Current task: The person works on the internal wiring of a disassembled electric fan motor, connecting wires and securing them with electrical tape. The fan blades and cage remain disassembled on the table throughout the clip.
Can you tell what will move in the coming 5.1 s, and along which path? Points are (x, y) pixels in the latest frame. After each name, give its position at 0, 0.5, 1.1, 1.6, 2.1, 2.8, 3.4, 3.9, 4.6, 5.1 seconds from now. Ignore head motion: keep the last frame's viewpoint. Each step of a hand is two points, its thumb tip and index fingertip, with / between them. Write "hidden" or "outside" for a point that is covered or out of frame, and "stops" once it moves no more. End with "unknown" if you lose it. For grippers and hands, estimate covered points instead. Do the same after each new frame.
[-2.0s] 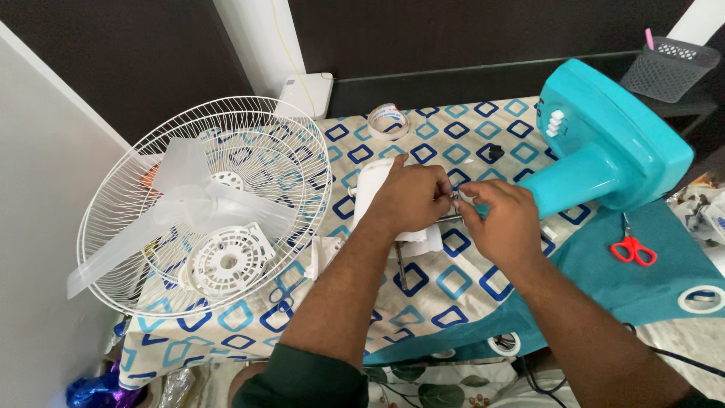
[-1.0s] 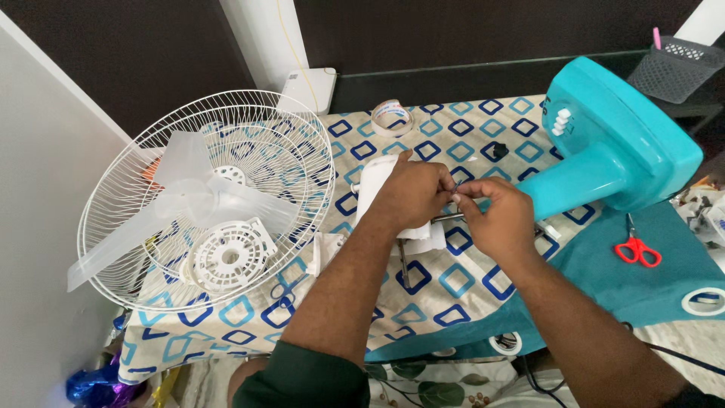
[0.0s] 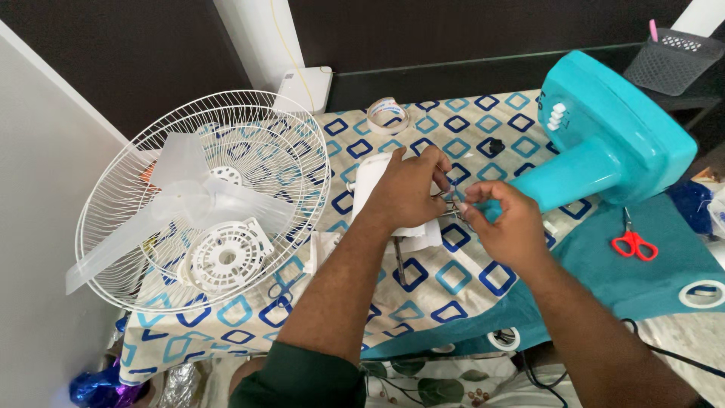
left hand: (440, 204)/(445, 172) (443, 209)/(444, 203) stops

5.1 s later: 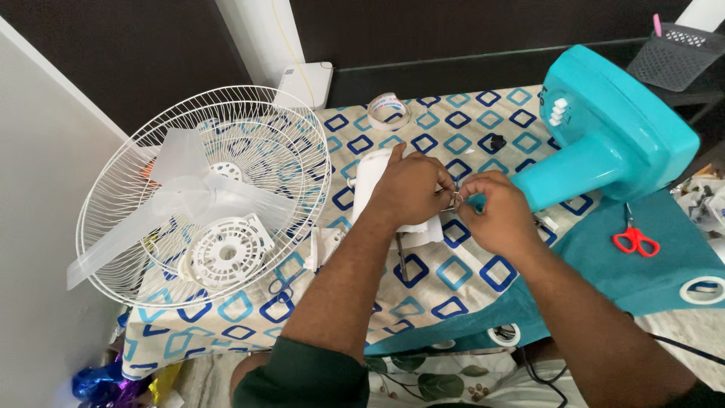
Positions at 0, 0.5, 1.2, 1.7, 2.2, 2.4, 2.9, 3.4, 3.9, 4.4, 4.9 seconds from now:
left hand: (446, 201)/(447, 196) (448, 198)/(448, 196) (450, 200)/(450, 198) (448, 197)/(445, 194) (451, 200)/(450, 198) (450, 201)/(450, 198) (448, 202)/(450, 198) (443, 207)/(449, 168) (442, 208)/(454, 170) (419, 132)/(422, 113) (372, 133)/(379, 122)
right hand: (458, 205)/(462, 196) (459, 200)/(464, 188) (460, 194)/(463, 191) (463, 198)/(472, 188) (464, 199)/(468, 187) (464, 202)/(467, 195) (463, 221)/(477, 190) (464, 223)/(467, 197) (453, 220)/(463, 198) (449, 226)/(467, 192) (451, 222)/(466, 190)

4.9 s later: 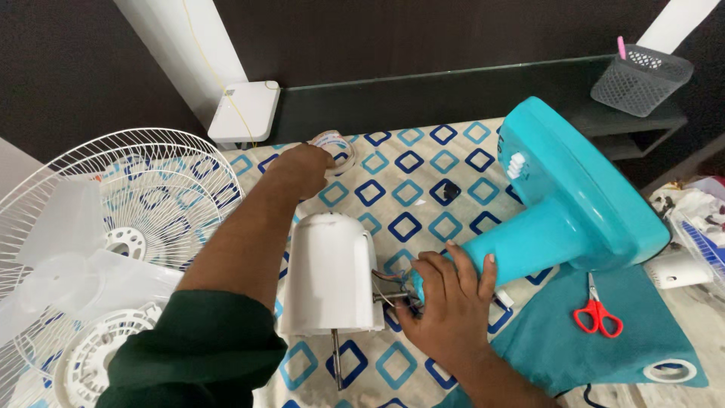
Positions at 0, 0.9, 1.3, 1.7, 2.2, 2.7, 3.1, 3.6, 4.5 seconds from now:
roll of clear tape: (333, 153) (308, 187) (313, 203) stops
strip of clear tape: hidden hidden hidden (356, 163) (407, 278) (421, 355) (405, 367) (434, 311) (426, 329)
left hand: (316, 180)/(326, 164) (293, 200)/(303, 193) (334, 174)/(352, 159) (352, 168)/(349, 159) (404, 282)/(403, 275) (416, 369)/(412, 361) (408, 389)/(399, 355) (390, 331)/(396, 277) (385, 304)/(388, 284)
right hand: (403, 297)/(417, 263) (399, 304)/(418, 269) (398, 303)/(414, 271) (401, 306)/(417, 273) (436, 320)/(445, 288) (424, 355)/(417, 338) (426, 376)/(414, 372) (441, 326)/(435, 329) (435, 317)/(422, 323)

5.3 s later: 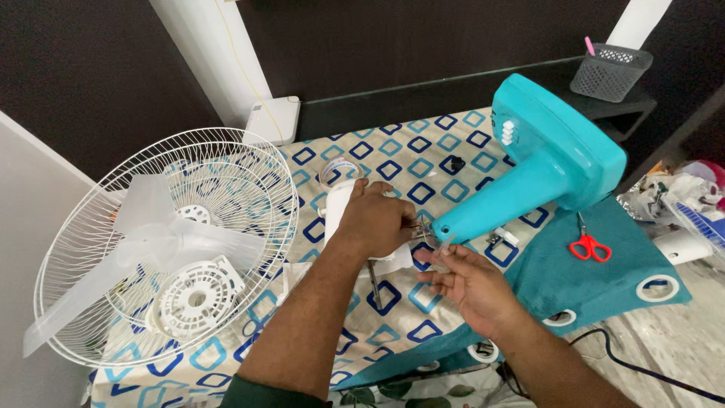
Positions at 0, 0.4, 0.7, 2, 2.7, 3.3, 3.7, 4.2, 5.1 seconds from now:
strip of clear tape: (439, 256) (448, 241) (447, 241) (422, 210) stops
left hand: (412, 236)/(406, 231) (411, 229)/(413, 224) (412, 228)/(409, 225) (410, 226)/(406, 220) (414, 223)/(410, 222) (406, 216)/(407, 213) (409, 217)/(412, 196) (407, 210)/(405, 207) (407, 226)/(408, 214)
right hand: (450, 249)/(438, 253) (457, 240)/(450, 242) (451, 239)/(443, 242) (424, 213)/(421, 209) (422, 212)/(419, 221) (421, 212)/(418, 220) (421, 216)/(418, 217) (419, 217)/(415, 216) (418, 217)/(412, 217)

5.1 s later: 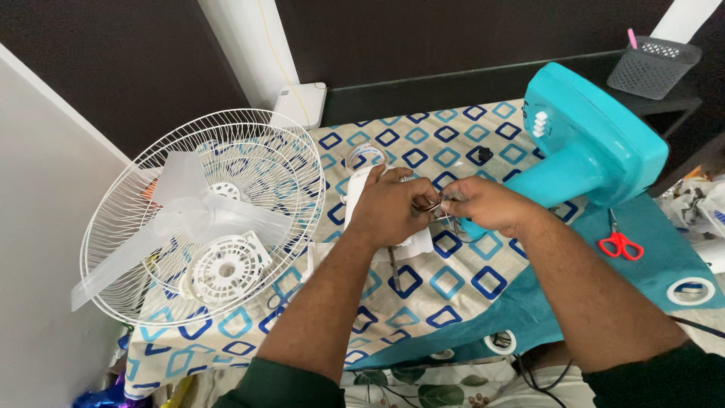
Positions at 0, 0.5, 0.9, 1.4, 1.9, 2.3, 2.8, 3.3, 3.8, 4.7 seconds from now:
right hand: (441, 208)/(434, 208) (439, 210)/(437, 214) (437, 207)/(436, 216) (447, 203)/(438, 200) (444, 192)/(445, 185) (444, 195)/(447, 190) (450, 201)/(443, 196) (439, 212)/(449, 190) (440, 213)/(441, 194) (446, 215)/(440, 196)

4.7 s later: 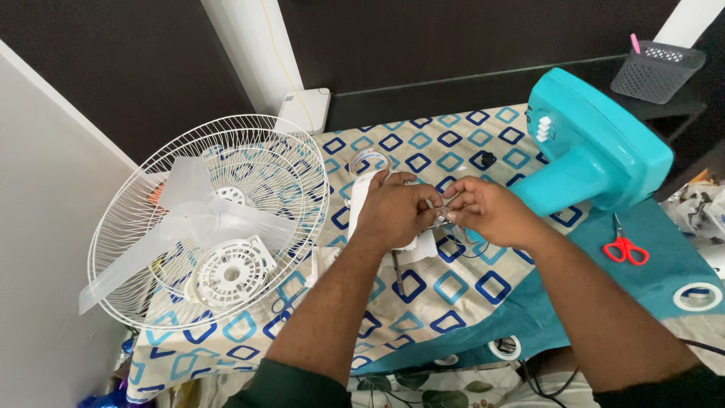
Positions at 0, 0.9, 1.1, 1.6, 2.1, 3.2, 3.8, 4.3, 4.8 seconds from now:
right hand: (450, 220)/(444, 201) (448, 223)/(433, 202) (450, 207)/(438, 195) (450, 204)/(447, 188) (451, 198)/(454, 187) (448, 208)/(451, 192) (444, 219)/(446, 213) (448, 216)/(454, 210) (443, 218)/(442, 207)

